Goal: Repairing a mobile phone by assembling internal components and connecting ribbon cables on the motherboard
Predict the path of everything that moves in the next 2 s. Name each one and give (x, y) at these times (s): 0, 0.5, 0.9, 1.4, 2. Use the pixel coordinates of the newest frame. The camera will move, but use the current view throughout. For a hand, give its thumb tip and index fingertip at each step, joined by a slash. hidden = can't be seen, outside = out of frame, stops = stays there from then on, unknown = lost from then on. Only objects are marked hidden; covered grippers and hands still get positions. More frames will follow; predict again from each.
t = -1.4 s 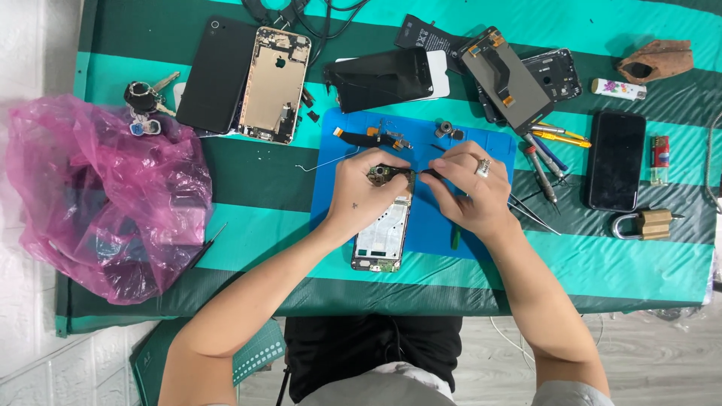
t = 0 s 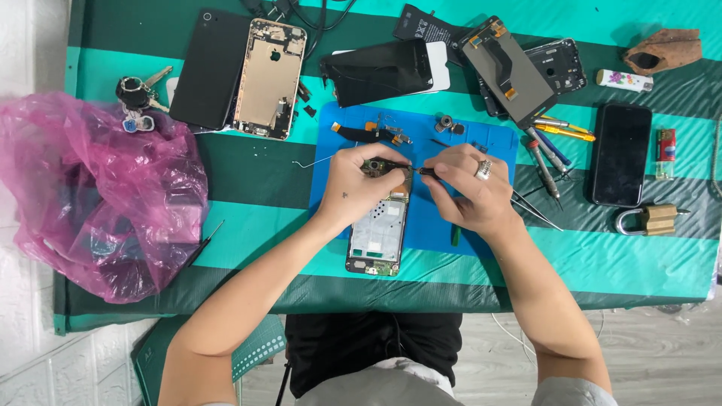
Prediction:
left hand: (401, 166)/(410, 156) (398, 176)/(405, 168) (402, 180)/(403, 176) stops
right hand: (424, 175)/(429, 167) (421, 176)/(427, 163) (424, 176)/(423, 165) (420, 180)/(417, 176) (420, 176)/(415, 171)

